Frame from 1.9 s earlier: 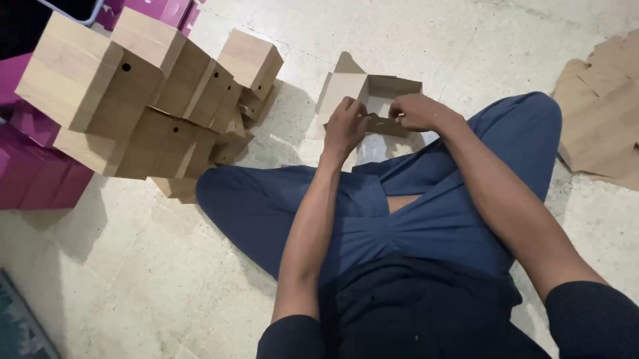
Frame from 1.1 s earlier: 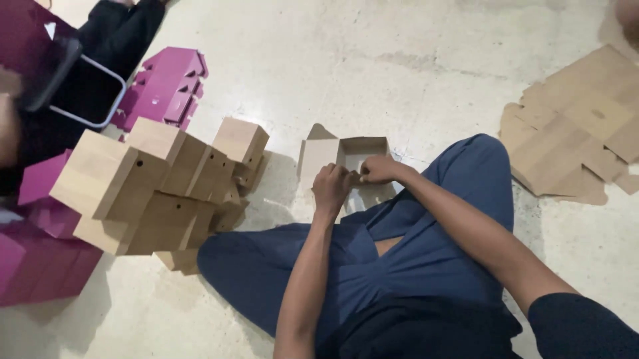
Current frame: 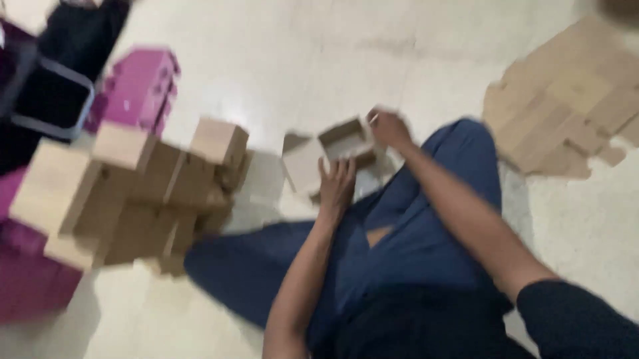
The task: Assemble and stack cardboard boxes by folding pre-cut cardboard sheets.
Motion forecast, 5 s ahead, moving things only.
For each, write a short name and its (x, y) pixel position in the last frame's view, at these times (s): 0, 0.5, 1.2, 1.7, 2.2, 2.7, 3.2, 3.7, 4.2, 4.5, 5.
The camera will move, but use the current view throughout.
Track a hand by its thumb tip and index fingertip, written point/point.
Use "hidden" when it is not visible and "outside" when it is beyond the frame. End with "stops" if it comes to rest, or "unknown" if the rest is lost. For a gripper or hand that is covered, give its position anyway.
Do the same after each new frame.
wood-patterned cardboard box: (339, 150) (342, 150) (336, 161) (340, 148) (347, 140) (336, 140) (326, 139) (332, 136) (338, 135) (333, 133) (330, 136)
left hand: (350, 172)/(351, 160) (344, 169)/(344, 168) (293, 164)/(260, 177) (336, 165)/(306, 132) (350, 170)/(312, 131) (330, 159)/(316, 139) (325, 155)/(297, 140) (331, 153)/(301, 139) (335, 149)/(311, 139) (329, 155)/(302, 146) (322, 158)/(304, 151)
right hand: (372, 125)/(370, 120) (367, 140)/(373, 150) (356, 148)/(360, 138) (360, 127)/(365, 137) (370, 118)/(366, 120) (366, 109)/(357, 129) (336, 147)/(345, 133) (332, 147)/(339, 144) (339, 136)/(338, 135) (331, 141)/(340, 149) (336, 142)/(347, 143)

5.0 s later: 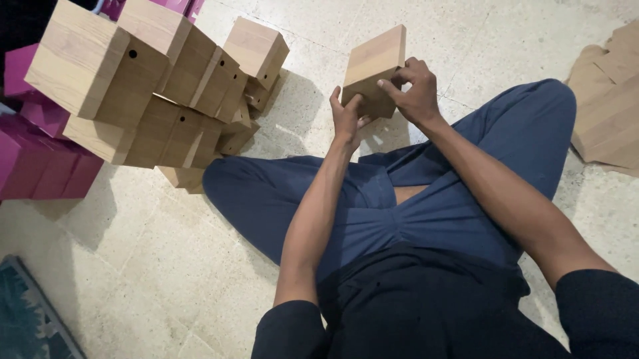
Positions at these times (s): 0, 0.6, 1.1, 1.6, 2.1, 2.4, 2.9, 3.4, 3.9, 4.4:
wood-patterned cardboard box: (374, 72) (366, 70) (360, 92) (391, 72) (381, 90) (382, 90) (381, 98) (385, 96) stops
left hand: (361, 97)/(339, 87) (346, 80)/(349, 75) (323, 76)/(349, 80) (362, 92)/(351, 82) (371, 96)/(386, 72) (374, 102)/(389, 73) (380, 116)/(381, 85) (382, 112)/(390, 81) (379, 113)/(389, 92) (382, 111)/(385, 94)
right hand: (380, 81)/(392, 84) (370, 98)/(373, 70) (388, 111)/(403, 32) (400, 90)/(409, 44) (380, 108)/(387, 69) (381, 111)/(388, 69) (381, 105)/(385, 76) (376, 82)/(379, 73) (382, 79)/(389, 70) (392, 92)/(383, 71)

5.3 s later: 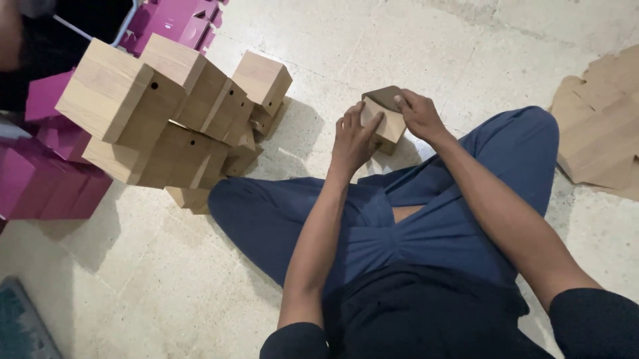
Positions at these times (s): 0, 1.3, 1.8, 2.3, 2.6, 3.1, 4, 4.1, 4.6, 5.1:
wood-patterned cardboard box: (384, 118) (384, 123) (381, 121) (381, 120) (378, 122) (375, 101) (363, 117) (363, 118) (360, 114) (343, 98)
left hand: (378, 146)/(380, 115) (381, 149)/(384, 123) (384, 141)/(385, 109) (383, 137)/(379, 114) (383, 141)/(378, 98) (374, 124)/(327, 77) (360, 110)/(340, 107) (363, 109)/(340, 111) (349, 114)/(340, 108) (339, 120)/(334, 114)
right hand: (396, 95)/(391, 97) (386, 100)/(382, 105) (380, 106)/(383, 94) (380, 116)/(378, 96) (381, 143)/(376, 104) (385, 124)/(399, 86) (369, 130)/(376, 96) (363, 118)/(378, 95) (381, 108)/(392, 86) (376, 104)/(379, 92)

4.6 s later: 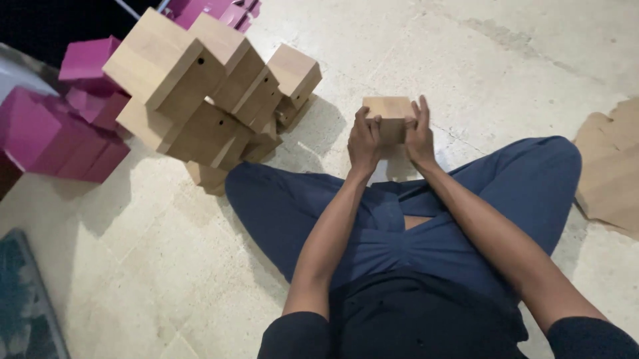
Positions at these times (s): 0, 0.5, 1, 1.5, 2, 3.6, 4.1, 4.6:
wood-patterned cardboard box: (388, 118) (373, 99) (288, 45) (285, 56) stops
flat pre-cut cardboard sheet: (611, 165) (611, 165) (611, 165) (611, 165) (611, 165) outside outside hidden
left hand: (376, 116)/(367, 110) (364, 122)/(360, 115) (321, 85)/(294, 73) (325, 92)/(309, 80) (423, 157)/(422, 159) (437, 155)/(429, 138) (400, 135)/(404, 122) (392, 101)/(389, 93)
right hand: (407, 116)/(421, 96) (402, 111)/(406, 100) (325, 47)/(320, 36) (313, 59)/(314, 38) (540, 97)/(550, 79) outside outside unknown

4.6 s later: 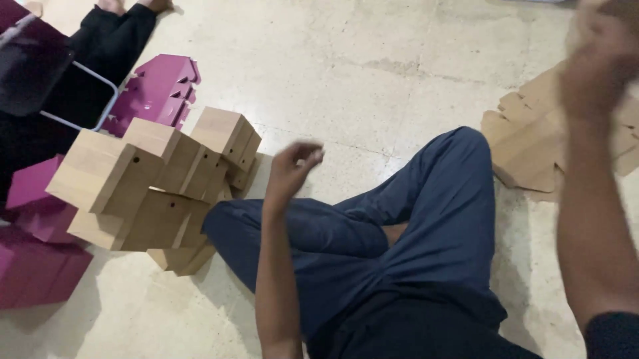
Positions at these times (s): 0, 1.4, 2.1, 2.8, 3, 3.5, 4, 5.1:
flat pre-cut cardboard sheet: hidden (331, 140) (337, 138) (337, 136) (330, 133) (326, 126) (332, 127) (342, 146)
left hand: (323, 152)/(320, 146) (346, 201)/(339, 158) (349, 190)/(345, 156) (346, 185)/(342, 158) (337, 169)/(333, 157) (339, 161)/(330, 145) (341, 159)/(338, 157) (354, 176)/(361, 160)

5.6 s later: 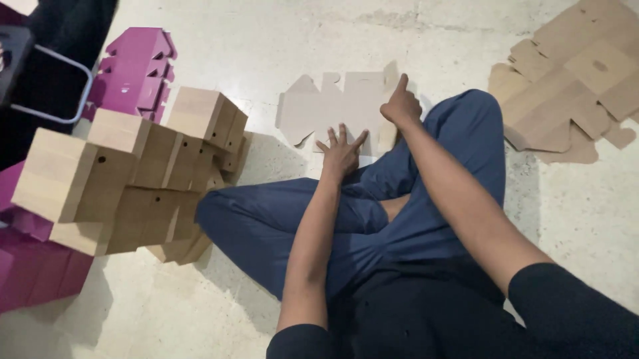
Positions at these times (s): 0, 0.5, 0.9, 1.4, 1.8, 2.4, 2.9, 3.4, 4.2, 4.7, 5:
flat pre-cut cardboard sheet: (341, 110) (332, 111) (328, 108) (322, 116) (322, 111) (322, 118) (327, 112) (328, 117) (330, 121) (332, 116) (332, 110)
left hand: (355, 152)/(366, 131) (362, 143)/(370, 121) (365, 143)/(365, 126) (374, 153)/(367, 125) (376, 150)/(368, 124) (377, 143)/(365, 126) (337, 135)/(334, 120) (331, 143)/(332, 118) (342, 162)/(341, 114) (347, 155)/(348, 116) (339, 129)/(332, 101)
right hand: (386, 112)/(401, 78) (393, 141)/(368, 110) (370, 121)/(376, 114) (380, 114)/(379, 109) (384, 142)/(372, 126) (389, 134)/(383, 122) (382, 122)/(381, 99) (370, 148)/(343, 122) (366, 152)/(347, 124) (368, 151)/(349, 124) (360, 124)/(346, 105)

